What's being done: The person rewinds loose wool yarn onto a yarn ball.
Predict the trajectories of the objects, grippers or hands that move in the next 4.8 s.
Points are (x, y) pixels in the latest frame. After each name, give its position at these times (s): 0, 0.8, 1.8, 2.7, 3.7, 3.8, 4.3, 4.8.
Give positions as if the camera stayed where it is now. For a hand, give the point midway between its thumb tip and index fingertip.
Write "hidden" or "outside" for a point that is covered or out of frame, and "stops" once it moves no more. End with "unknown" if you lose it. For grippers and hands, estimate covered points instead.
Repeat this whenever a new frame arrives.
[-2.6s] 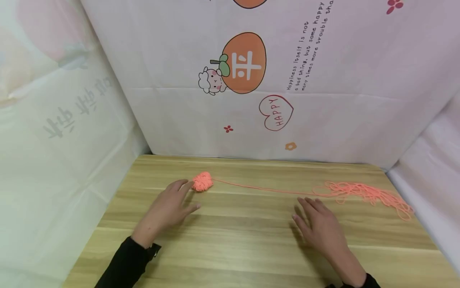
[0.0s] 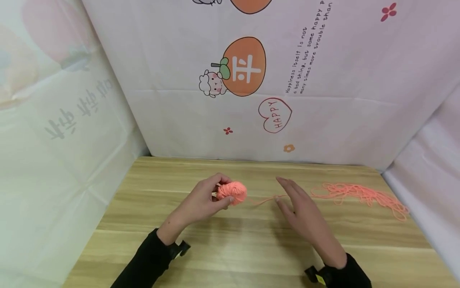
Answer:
coral yarn ball: (232, 193) (238, 198) (243, 203) (235, 188) (237, 197) (237, 198) (241, 209) (245, 217)
left hand: (238, 194) (243, 198) (245, 201) (237, 187) (240, 196) (241, 197) (244, 207) (247, 213)
right hand: (280, 190) (252, 194) (250, 200) (248, 208) (252, 205) (254, 204) (257, 201) (257, 200)

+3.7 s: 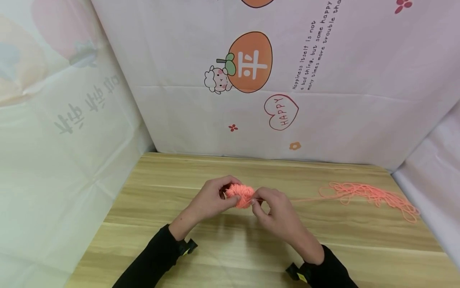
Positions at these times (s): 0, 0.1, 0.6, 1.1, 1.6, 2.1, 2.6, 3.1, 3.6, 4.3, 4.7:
coral yarn ball: (241, 195) (241, 196) (245, 207) (249, 215) (251, 217) (251, 211) (247, 201) (238, 185) (236, 183) (240, 191) (240, 197)
left hand: (245, 194) (245, 195) (248, 205) (251, 211) (252, 213) (250, 209) (247, 199) (238, 184) (237, 182) (241, 189) (242, 196)

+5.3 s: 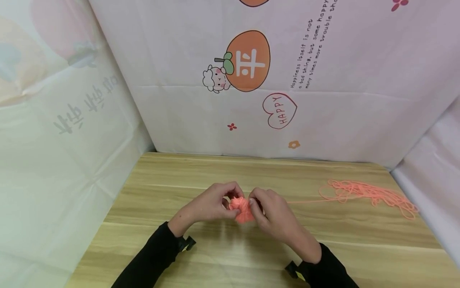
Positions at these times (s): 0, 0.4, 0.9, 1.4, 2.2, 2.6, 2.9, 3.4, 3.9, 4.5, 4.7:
coral yarn ball: (242, 209) (243, 214) (246, 215) (247, 208) (242, 188) (239, 182) (240, 183) (242, 186) (242, 194) (243, 204) (246, 208)
left hand: (245, 207) (245, 211) (245, 211) (245, 205) (239, 188) (237, 183) (238, 183) (241, 186) (244, 194) (248, 203) (249, 206)

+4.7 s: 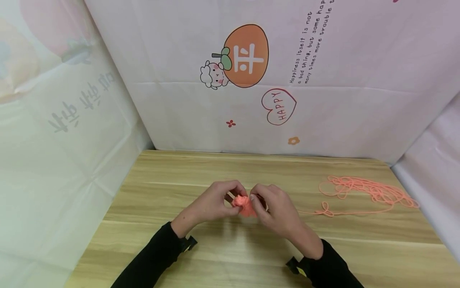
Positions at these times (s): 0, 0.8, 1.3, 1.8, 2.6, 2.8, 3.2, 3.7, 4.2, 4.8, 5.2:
coral yarn ball: (244, 206) (250, 213) (250, 214) (248, 207) (243, 189) (241, 184) (240, 179) (240, 181) (241, 187) (241, 194) (243, 201)
left hand: (247, 203) (250, 210) (248, 210) (246, 205) (239, 189) (237, 184) (236, 181) (237, 182) (240, 186) (243, 193) (246, 199)

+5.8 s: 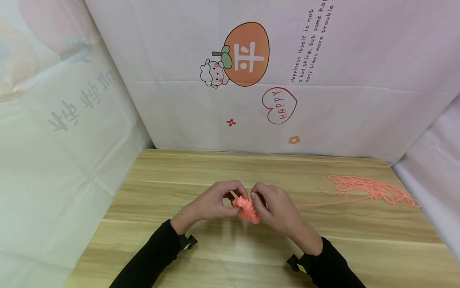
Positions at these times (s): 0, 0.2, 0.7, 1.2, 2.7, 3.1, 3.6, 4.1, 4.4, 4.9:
coral yarn ball: (247, 210) (248, 213) (249, 216) (248, 210) (240, 179) (240, 179) (242, 187) (244, 199) (247, 207) (248, 215)
left hand: (247, 205) (247, 208) (248, 210) (245, 205) (236, 180) (237, 180) (242, 188) (243, 197) (245, 204) (245, 209)

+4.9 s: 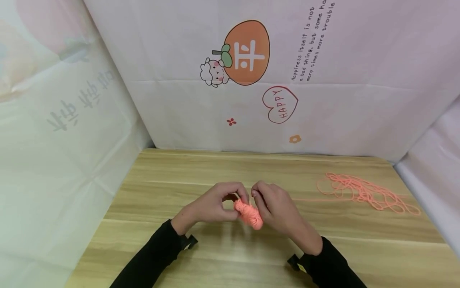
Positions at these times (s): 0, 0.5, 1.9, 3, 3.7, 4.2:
coral yarn ball: (249, 214) (249, 216) (239, 179) (242, 185) (244, 199) (248, 210)
left hand: (245, 209) (246, 209) (235, 180) (240, 185) (245, 196) (247, 205)
right hand: (258, 195) (256, 196) (250, 205) (254, 205) (260, 197) (261, 193)

